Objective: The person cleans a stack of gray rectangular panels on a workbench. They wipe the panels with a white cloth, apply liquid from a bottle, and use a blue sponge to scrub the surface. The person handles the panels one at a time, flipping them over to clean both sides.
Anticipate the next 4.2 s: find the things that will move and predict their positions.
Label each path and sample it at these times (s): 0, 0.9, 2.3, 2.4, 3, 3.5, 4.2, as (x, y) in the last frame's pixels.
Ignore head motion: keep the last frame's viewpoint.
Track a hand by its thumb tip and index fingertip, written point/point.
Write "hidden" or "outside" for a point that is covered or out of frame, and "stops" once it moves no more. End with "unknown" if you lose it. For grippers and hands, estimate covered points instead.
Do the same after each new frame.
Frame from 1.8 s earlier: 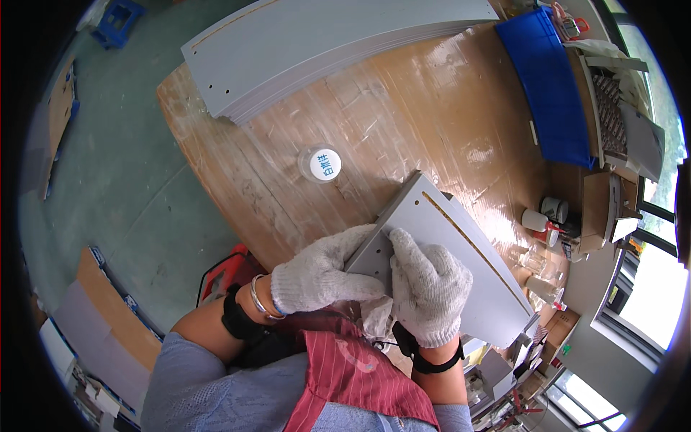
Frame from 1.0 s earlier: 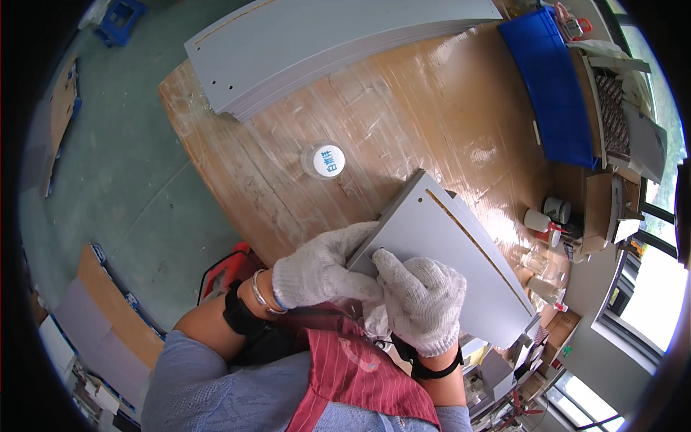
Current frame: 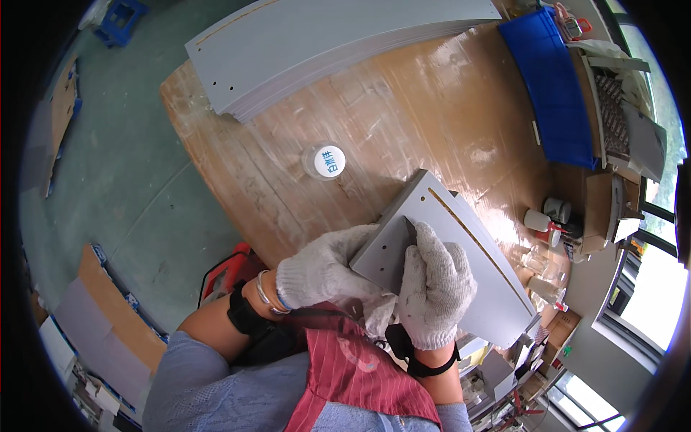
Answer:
clear plastic bottle with white printed cap: (323, 162) (323, 162) (323, 162) (323, 162) (317, 154) (316, 352) (307, 308)
white cloth: (379, 315) (379, 315) (379, 315) (379, 315) (379, 315) (391, 327) (427, 384)
thin metal scraper blade: (409, 222) (366, 283) (420, 225) (400, 232) (435, 327) (425, 325) hidden
left hand: (378, 298)/(393, 232) (357, 298)/(361, 261) (248, 192)/(241, 153) (256, 194)/(249, 151) (334, 178)/(325, 133) (321, 327)/(341, 300) (319, 263)/(327, 231)
right hand: (411, 253)/(415, 226) (391, 296)/(382, 281) (402, 249)/(411, 228) (390, 257)/(397, 235) (428, 331)/(440, 324) (371, 314)/(387, 294) (406, 346)/(411, 330)

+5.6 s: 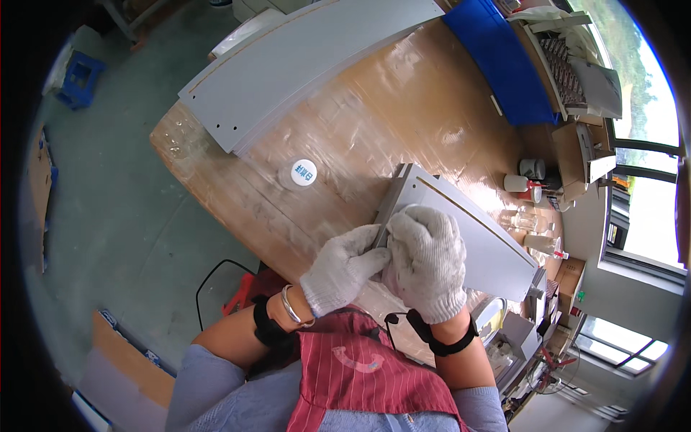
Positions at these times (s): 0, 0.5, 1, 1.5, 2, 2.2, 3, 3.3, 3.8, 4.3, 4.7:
gray rectangular panel: (471, 240) (471, 239) (481, 248) (471, 243) (469, 241) (488, 249) (478, 249) (477, 246) (487, 261) (487, 259) (475, 256)
white cloth: (395, 275) (372, 274) (390, 266) (379, 296) (378, 263) (408, 230) (474, 282) (492, 248) (532, 274) (492, 276) (514, 304)
left hand: (385, 253)/(398, 235) (384, 253)/(395, 232) (390, 253)/(403, 233) (366, 213)/(404, 226) (355, 200)/(397, 226) (366, 204)/(398, 222) (401, 227)/(403, 209) (406, 212)/(424, 165) (397, 202)/(405, 160) (417, 210)/(432, 172) (420, 208)/(432, 168)
right hand: (405, 235)/(400, 222) (400, 229)/(394, 216) (410, 215)/(406, 201) (397, 255)/(394, 241) (387, 226)/(386, 211) (408, 180)/(409, 165) (484, 270)/(490, 261) (479, 242)/(486, 227) (529, 266)/(529, 264) (488, 267)/(494, 262) (522, 299)/(523, 297)

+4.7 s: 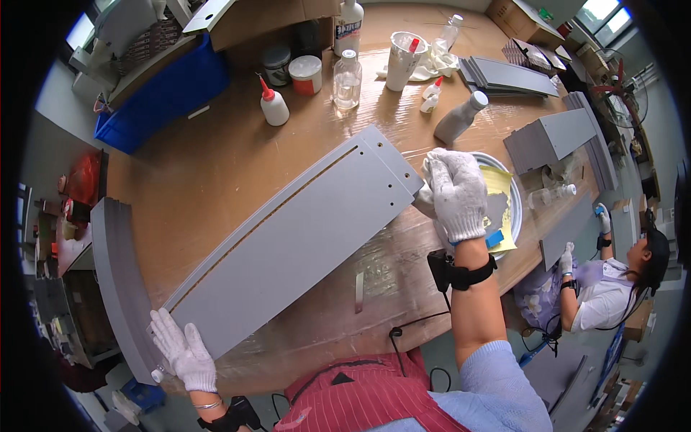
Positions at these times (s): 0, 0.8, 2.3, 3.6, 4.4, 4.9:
gray rectangular panel: (297, 243) (308, 247) (294, 228) (307, 234) (261, 283) (240, 286)
white cloth: (428, 189) (391, 191) (409, 306) stops
blue sponge block: (494, 239) (494, 239) (493, 240) (506, 226) (528, 211) (540, 205)
left hand: (188, 323)/(160, 306) (259, 270)/(225, 245) (230, 258)/(209, 234) (235, 262)/(214, 236) (397, 242)/(361, 198) (184, 343)/(164, 338)
right hand: (432, 164)/(435, 158) (393, 182)/(399, 178) (483, 250)/(499, 235) (503, 228)/(512, 219) (532, 217)/(537, 206) (531, 217)/(547, 185)

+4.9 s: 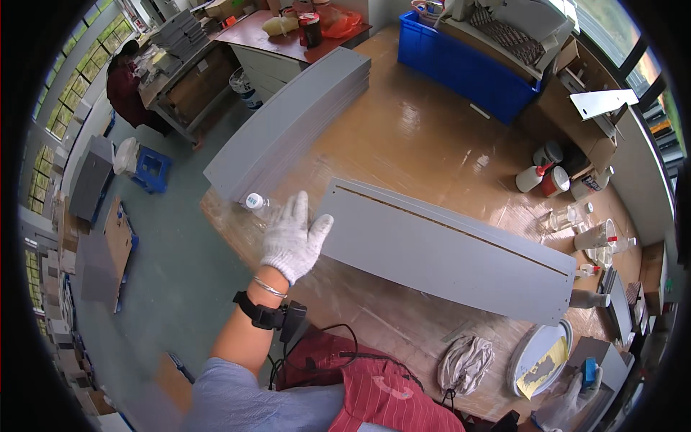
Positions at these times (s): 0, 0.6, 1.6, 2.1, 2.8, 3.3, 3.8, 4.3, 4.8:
gray rectangular panel: (443, 251) (382, 224) (370, 243) (376, 225) (370, 214) (373, 221) (386, 236) (411, 253) (446, 256)
blue sponge block: (589, 373) (349, 217) (317, 200) (344, 157) (351, 159) (358, 172) (377, 178) (489, 217) (533, 245)
left hand: (335, 222)/(309, 194) (348, 266)/(354, 236) (354, 264)/(354, 229) (335, 277)/(346, 229) (327, 235)/(350, 220) (331, 235)/(352, 217) (336, 225)/(349, 210) (328, 223)/(334, 203) (357, 242)/(362, 196)
right hand: (583, 374)/(599, 367) (355, 237)/(361, 182) (328, 209)/(309, 184) (346, 158)/(343, 144) (348, 164)/(354, 145) (357, 179)/(367, 157) (377, 186)/(391, 164) (481, 219)/(497, 207) (531, 248)/(545, 237)

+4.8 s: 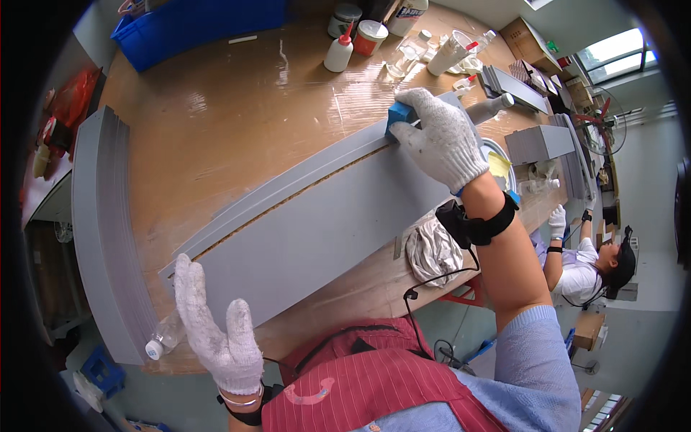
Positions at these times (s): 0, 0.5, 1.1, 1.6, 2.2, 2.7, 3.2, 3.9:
gray rectangular panel: (318, 221) (340, 204) (358, 189) (363, 182) (358, 182) (354, 178) (343, 170) (355, 172)
blue sponge block: (398, 120) (390, 114) (485, 93) (465, 98) (473, 100) (499, 161) (488, 170) (494, 170)
left hand: (235, 304)/(191, 266) (173, 309)/(148, 296) (185, 293)/(159, 287) (181, 282)/(156, 272) (177, 280)/(151, 272) (170, 277)/(146, 268) (160, 272)/(140, 262) (168, 271)/(145, 261)
right hand: (398, 125)/(405, 100) (397, 123)/(397, 104) (488, 91)/(485, 86) (470, 93)/(461, 92) (480, 100)/(471, 95) (501, 164)/(500, 151) (492, 171)/(489, 166) (485, 173)/(503, 169)

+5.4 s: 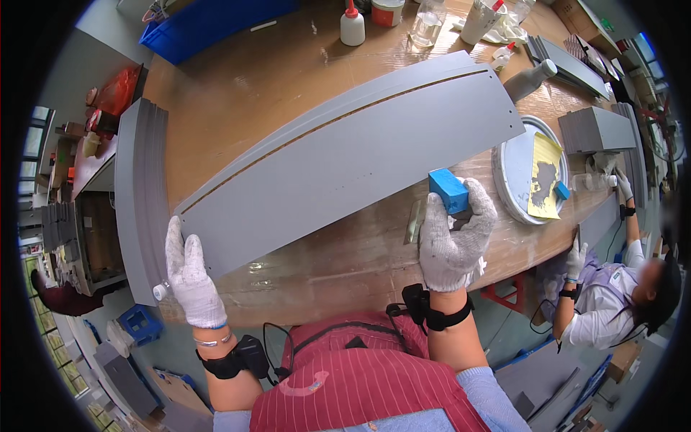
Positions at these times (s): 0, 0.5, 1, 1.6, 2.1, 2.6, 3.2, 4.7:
gray rectangular panel: (353, 164) (350, 163) (350, 163) (350, 163) (350, 163) (350, 163) (346, 125) (329, 172)
blue sponge block: (448, 190) (383, 221) (319, 252) (226, 297) (296, 268) (325, 252) (351, 290) (367, 133)
left hand: (187, 241)/(174, 222) (170, 281)/(162, 259) (176, 303)/(167, 281) (184, 312)/(172, 289) (214, 272)/(198, 248) (253, 297)/(223, 251) (195, 258)/(215, 222) (175, 247)/(215, 213)
right hand: (416, 205)/(453, 188) (357, 235)/(386, 220) (306, 261)/(321, 250) (234, 304)/(214, 295) (298, 277)/(306, 247) (327, 259)/(333, 233) (357, 306)/(363, 258) (377, 159)/(371, 81)

